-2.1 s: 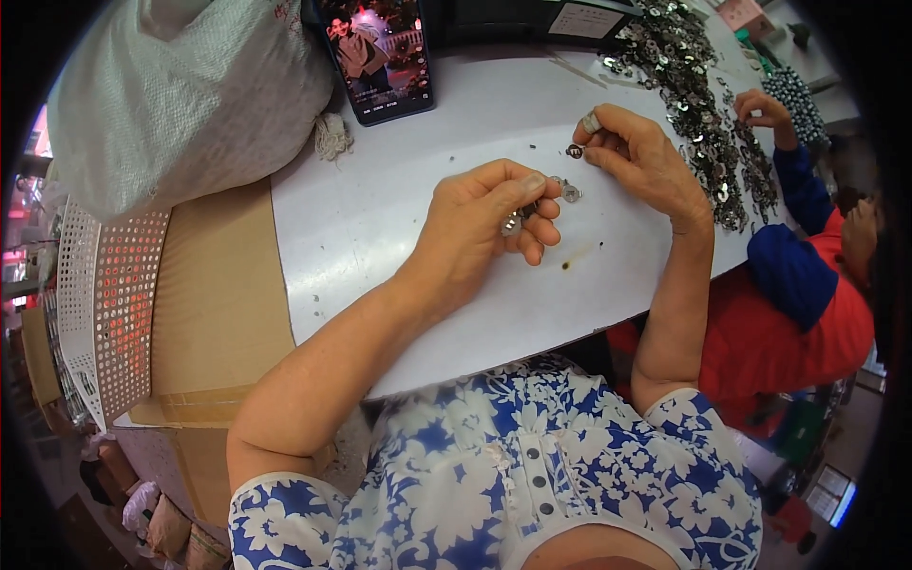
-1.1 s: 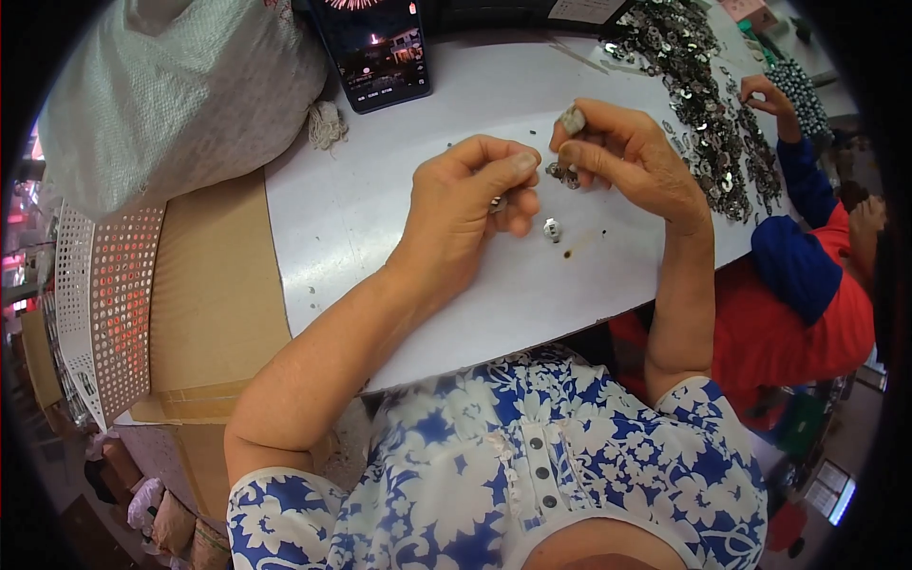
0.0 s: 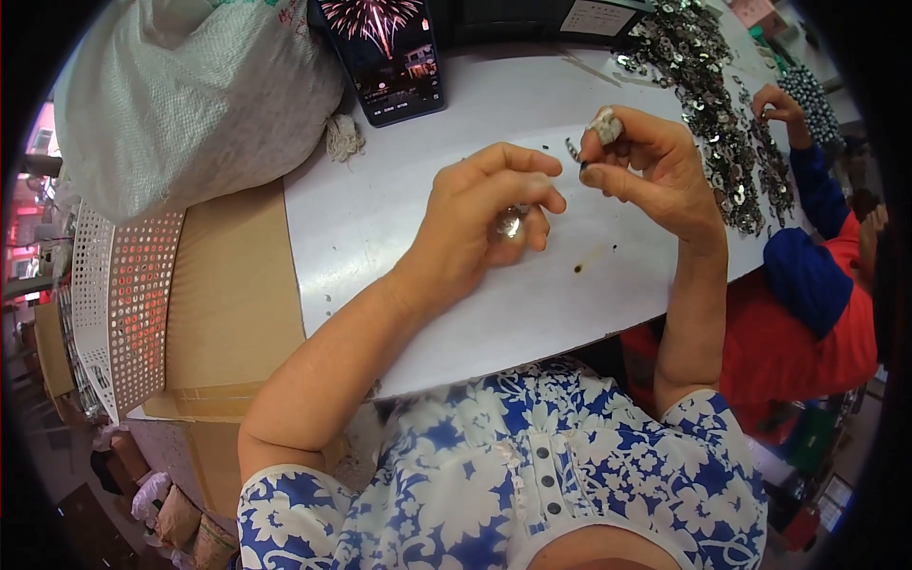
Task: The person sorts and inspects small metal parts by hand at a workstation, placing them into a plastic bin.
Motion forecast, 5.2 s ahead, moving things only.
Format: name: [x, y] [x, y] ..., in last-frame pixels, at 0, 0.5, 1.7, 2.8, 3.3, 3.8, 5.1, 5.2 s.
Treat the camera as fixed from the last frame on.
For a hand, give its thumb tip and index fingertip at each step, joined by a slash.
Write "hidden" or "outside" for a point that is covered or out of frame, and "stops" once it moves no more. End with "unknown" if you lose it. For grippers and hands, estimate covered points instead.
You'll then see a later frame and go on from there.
handful of small metal parts: [509, 224] hidden [465, 185] [470, 196] [458, 199] [492, 206] [476, 184] [480, 193]
small round metal part: [574, 151] [547, 171] [510, 176] [521, 156] [501, 179] hidden hidden hidden
small round metal part: hidden hidden hidden [516, 219] [525, 216] [532, 161] hidden hidden
left hand: [541, 177]/[554, 184] [537, 181]/[537, 186] [489, 140]/[489, 149] [510, 147]/[507, 160] [485, 168]/[486, 164] [507, 156]/[521, 173] [463, 140]/[485, 160] [477, 142]/[493, 166]
right hand: [585, 177]/[589, 164] [569, 183]/[572, 170] [550, 161]/[548, 145] [543, 149]/[542, 137] [527, 229]/[533, 207] [540, 168]/[535, 179] [615, 129]/[626, 122] [618, 125]/[629, 120]

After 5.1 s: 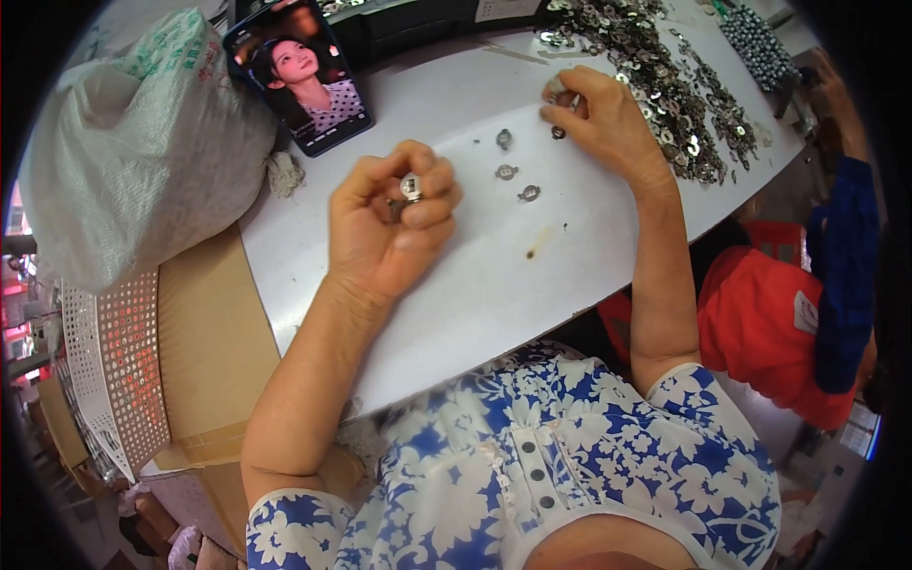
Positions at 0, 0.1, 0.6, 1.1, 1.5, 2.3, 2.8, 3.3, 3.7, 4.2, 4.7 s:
handful of small metal parts: [406, 195] [412, 203] [439, 214] [433, 217] [440, 223] [429, 215] [423, 217] [433, 225] [425, 236] [429, 227] [435, 223]
small round metal part: [564, 100] [567, 99] [469, 155] hidden hidden hidden hidden hidden hidden hidden hidden
small round metal part: [559, 133] [559, 133] [558, 133] [558, 133] [532, 115] [454, 188] hidden hidden hidden hidden hidden
small round metal part: [504, 138] [504, 138] [504, 138] [504, 138] [504, 138] [498, 125] [483, 125] [468, 166] [465, 199] hidden hidden
small round metal part: [506, 172] [506, 172] [506, 172] [506, 172] [506, 172] [506, 172] [506, 172] [506, 173] [505, 173] [504, 161] [484, 182]
small round metal part: [529, 192] [529, 192] [529, 192] [529, 192] [529, 192] [529, 192] [529, 192] [529, 192] [589, 230] [607, 236] [607, 236]
left hand: [386, 155]/[409, 170] [400, 154]/[419, 174] [449, 156]/[472, 177] [447, 161]/[470, 180] [465, 167]/[485, 180] [435, 161]/[457, 194] [421, 158]/[453, 181] [456, 174]/[471, 185] [438, 211]/[460, 216] [438, 180]/[457, 206] [452, 166]/[471, 189]
right hand: [550, 108]/[561, 99] [552, 104]/[563, 96] [478, 160]/[472, 159] [558, 135]/[563, 127] [539, 120]/[535, 110] [506, 135]/[501, 128] [498, 120]/[488, 87] [488, 151]/[459, 127] [523, 168]/[524, 157] [512, 158]/[512, 146] [496, 184]/[484, 172]

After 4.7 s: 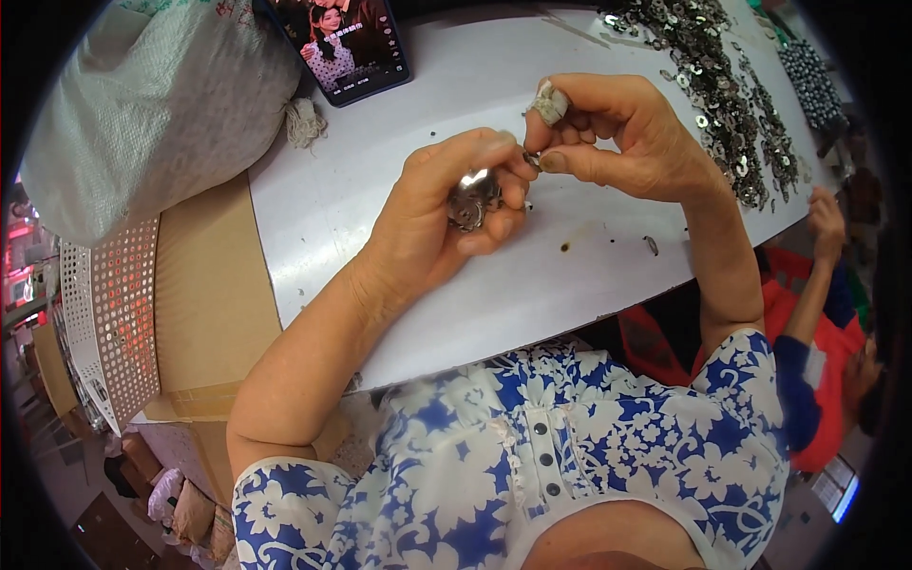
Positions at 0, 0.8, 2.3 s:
handful of small metal parts: [473, 198] [495, 219] hidden
left hand: [503, 138]/[520, 166] [520, 174]/[539, 187] unknown
right hand: [547, 165]/[535, 150] [635, 224]/[640, 210] [622, 195]/[621, 193]

